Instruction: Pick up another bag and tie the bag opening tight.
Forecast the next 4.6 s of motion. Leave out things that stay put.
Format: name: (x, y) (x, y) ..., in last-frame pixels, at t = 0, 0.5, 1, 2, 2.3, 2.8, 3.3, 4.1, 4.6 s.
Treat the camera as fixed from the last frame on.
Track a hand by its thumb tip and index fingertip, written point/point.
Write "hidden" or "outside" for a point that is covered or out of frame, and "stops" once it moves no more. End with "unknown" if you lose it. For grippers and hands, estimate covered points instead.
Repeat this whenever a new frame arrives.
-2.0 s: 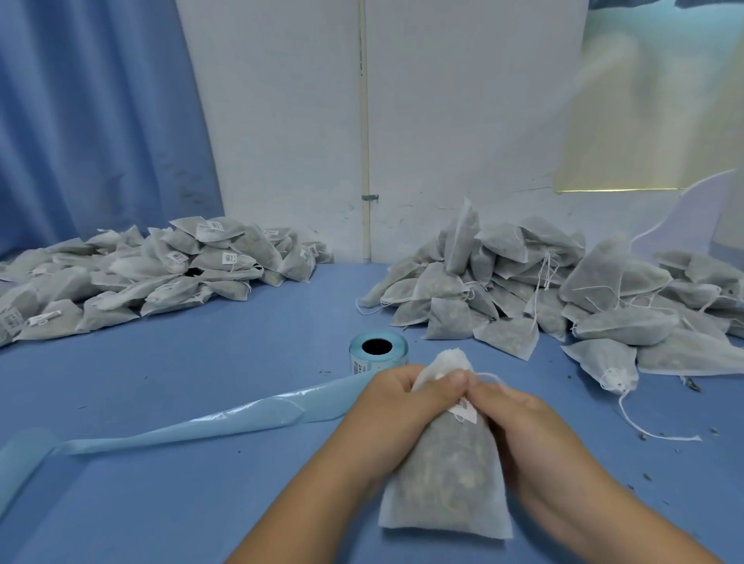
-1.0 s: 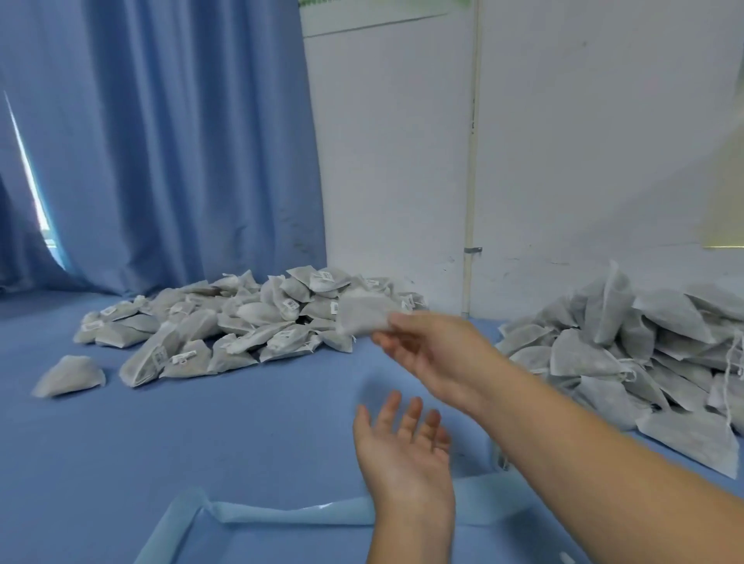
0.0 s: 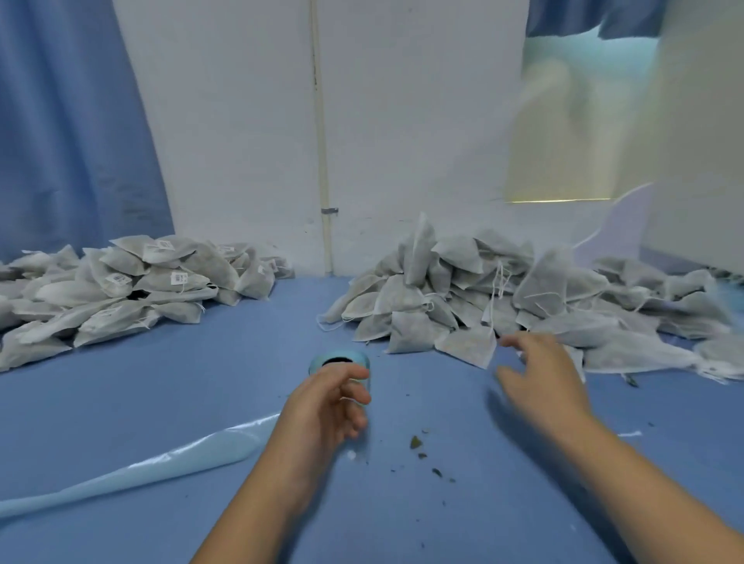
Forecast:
white filled drawstring bag: (573, 359) (566, 355) (432, 401) (410, 490) (413, 524) (429, 534) (400, 543) (389, 526) (385, 541)
left hand: (362, 377)/(371, 380) (429, 387)/(445, 381) (451, 417)/(449, 372) (438, 369)/(469, 386) (493, 416)/(496, 457) (435, 385)/(421, 406) (463, 409)/(449, 440) (448, 393)/(453, 422) (451, 399)/(448, 431)
right hand: (502, 368)/(497, 344) (594, 378)/(583, 349) (456, 400)/(448, 390) (454, 396)/(450, 416) (489, 378)/(488, 399) (471, 372)/(471, 377) (456, 423)/(455, 432) (440, 408)/(438, 382) (448, 412)/(432, 412)

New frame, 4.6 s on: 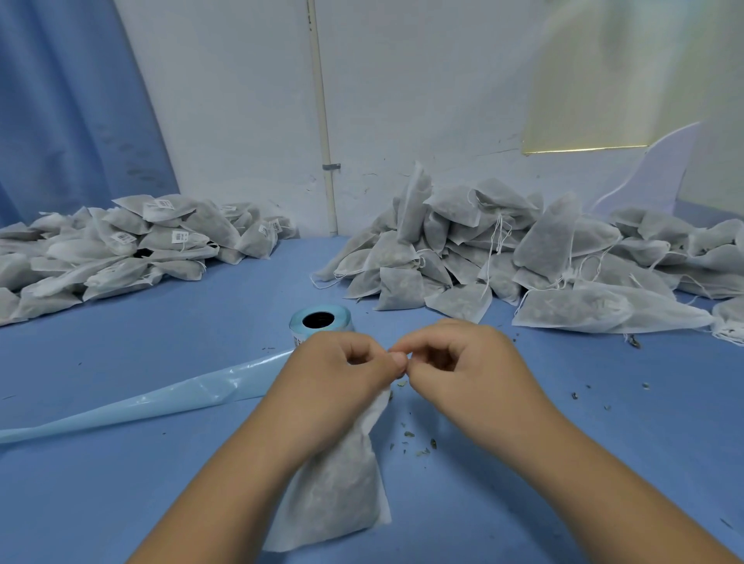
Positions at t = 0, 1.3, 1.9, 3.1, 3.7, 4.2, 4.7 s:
white filled drawstring bag: (339, 483) (346, 477) (360, 470) (386, 473) (347, 451) (361, 448) (394, 462)
left hand: (408, 350)/(400, 381) (398, 340)/(390, 374) (400, 326)/(409, 361) (416, 334)/(432, 369) (364, 318)/(384, 334) (421, 383)/(426, 369) (440, 419)/(433, 431)
right hand: (406, 363)/(384, 362) (403, 370)/(395, 376) (396, 346)/(400, 370) (411, 347)/(415, 363) (442, 346)/(436, 352) (481, 311)/(478, 315) (503, 297)/(500, 306)

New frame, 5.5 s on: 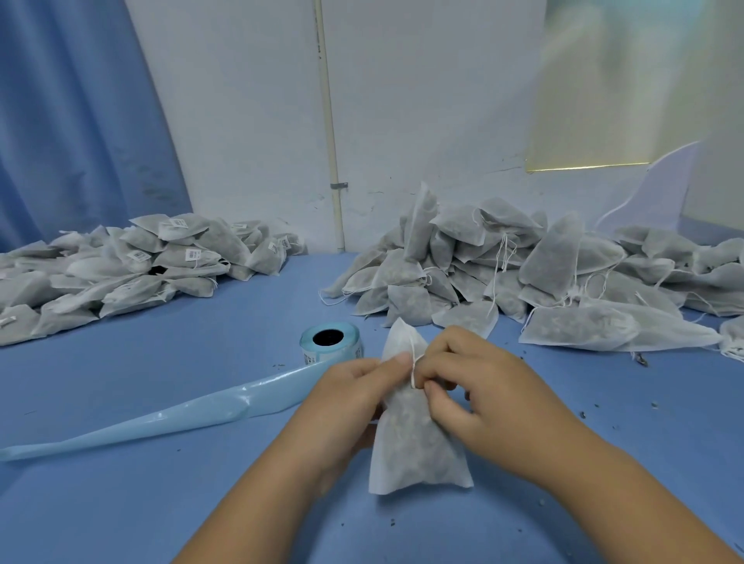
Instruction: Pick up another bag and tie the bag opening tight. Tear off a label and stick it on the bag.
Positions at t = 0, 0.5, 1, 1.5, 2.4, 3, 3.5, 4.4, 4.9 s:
white filled drawstring bag: (413, 428) (298, 366) (296, 412) (256, 428) (255, 411) (253, 430) (310, 468) (318, 458) (307, 436)
white barcode label: hidden hidden hidden (334, 368) (331, 373) (366, 363) (336, 357) (337, 386) (334, 380)
left hand: (412, 358)/(422, 387) (293, 337)/(285, 348) (290, 368)/(274, 382) (258, 377)/(236, 386) (258, 380)/(252, 387) (256, 383)/(239, 390) (354, 399)/(324, 428) (334, 418)/(338, 418) (336, 373)/(350, 385)
right hand: (423, 383)/(410, 389) (435, 379)/(398, 378) (360, 355)/(317, 329) (346, 365)/(328, 357) (328, 374)/(337, 367) (381, 374)/(383, 376) (341, 389)/(323, 378) (368, 407)/(353, 394) (349, 387)/(335, 364)

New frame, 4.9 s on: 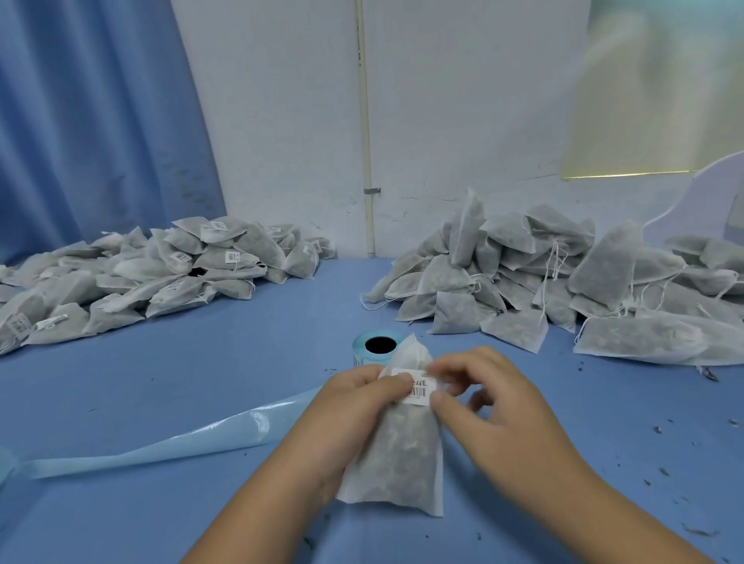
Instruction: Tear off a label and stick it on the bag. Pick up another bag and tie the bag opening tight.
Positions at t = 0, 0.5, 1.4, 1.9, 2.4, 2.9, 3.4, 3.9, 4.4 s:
white filled drawstring bag: (401, 444) (399, 430) (129, 201) hidden hidden hidden hidden hidden hidden
white filled drawstring bag: (509, 231) (509, 231) (509, 231) (509, 231) (509, 231) (501, 225) (508, 261) (442, 373) (443, 467)
white barcode label: (414, 387) (414, 370) hidden hidden hidden hidden hidden hidden hidden
left hand: (413, 380)/(430, 393) (408, 353)/(420, 381) (238, 323)/(268, 322) (397, 348)/(407, 359) (452, 377)/(471, 382) (458, 375)/(474, 380) (454, 365)/(465, 370) (431, 333)/(459, 348) (502, 385)/(518, 420)
right hand: (430, 395)/(419, 371) (418, 371)/(403, 391) (258, 281)/(250, 277) (445, 373)/(430, 368) (521, 327)/(519, 310) (482, 237)/(505, 218) (504, 300)/(504, 259) (472, 431)/(448, 403) (475, 413)/(460, 405)

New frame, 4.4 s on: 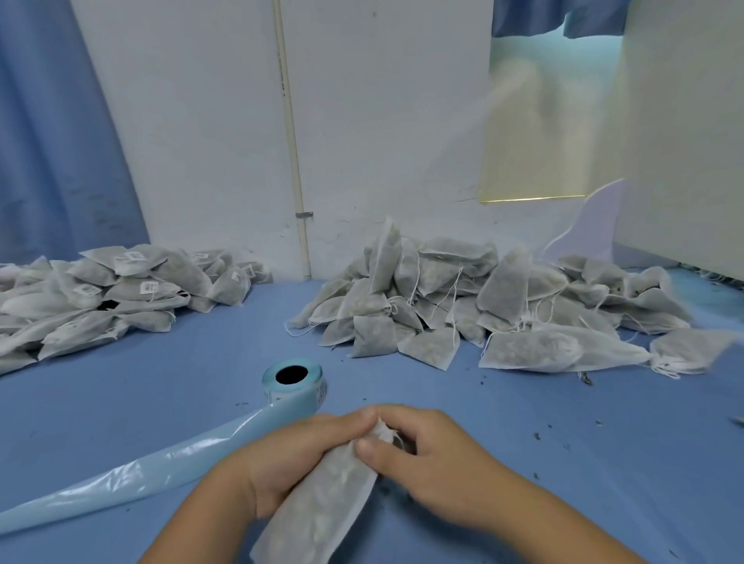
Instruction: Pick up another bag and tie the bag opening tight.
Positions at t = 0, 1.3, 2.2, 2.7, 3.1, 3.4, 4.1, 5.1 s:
white filled drawstring bag: (325, 500) (325, 521) (323, 505) (335, 524) (329, 533) (336, 536) (336, 535) (343, 530)
left hand: (381, 411)/(401, 444) (396, 423)/(412, 435) (385, 417)/(378, 443) (395, 432)/(389, 470) (398, 445)/(399, 461) (407, 437)/(402, 442) (404, 418)/(389, 440) (401, 406)/(402, 431)
right hand: (353, 443)/(340, 436) (403, 397)/(404, 416) (389, 419)/(384, 424) (395, 439)/(397, 451) (404, 456)/(397, 460) (414, 447)/(408, 454) (405, 419)/(391, 423) (395, 417)/(397, 428)

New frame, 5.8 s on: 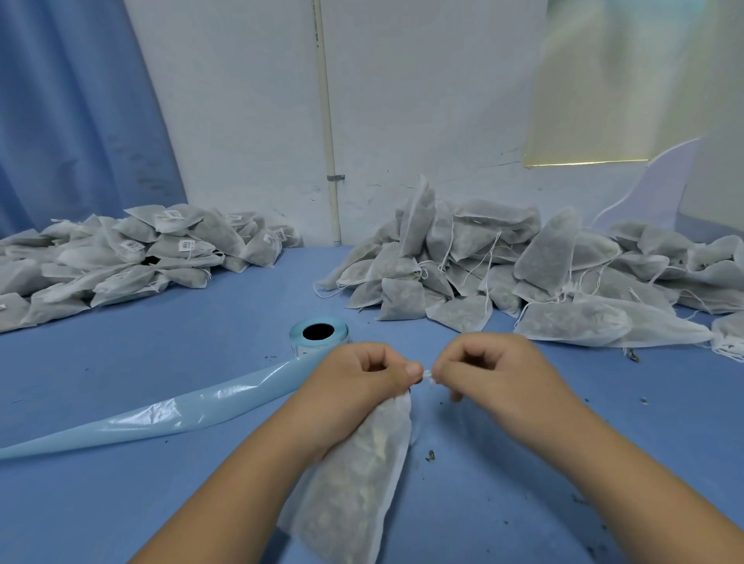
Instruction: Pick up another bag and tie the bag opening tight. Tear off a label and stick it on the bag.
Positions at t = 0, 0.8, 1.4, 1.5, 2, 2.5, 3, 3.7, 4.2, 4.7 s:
white filled drawstring bag: (355, 479) (350, 480) (346, 468) (354, 464) (409, 423) (387, 398) (241, 320) (263, 427) (215, 445) (262, 417)
blue label roll with trailing backing strip: (319, 338) (319, 338) (319, 338) (319, 338) (319, 338) (319, 338) (319, 338) (311, 342) (296, 347) (288, 340)
left hand: (428, 367)/(417, 386) (416, 365)/(408, 383) (416, 369)/(395, 391) (423, 380)/(396, 404) (418, 346)/(384, 376) (399, 331)/(404, 363) (233, 302)/(244, 306) (264, 386)/(238, 390) (225, 387)/(193, 393) (268, 392)/(269, 389)
right hand: (432, 369)/(434, 384) (456, 343)/(466, 354) (466, 343)/(499, 344) (478, 326)/(515, 332) (427, 357)/(444, 364) (406, 401)/(385, 386) (399, 416)/(375, 398) (335, 348)/(300, 325) (304, 367)/(314, 359) (287, 372)/(302, 343)

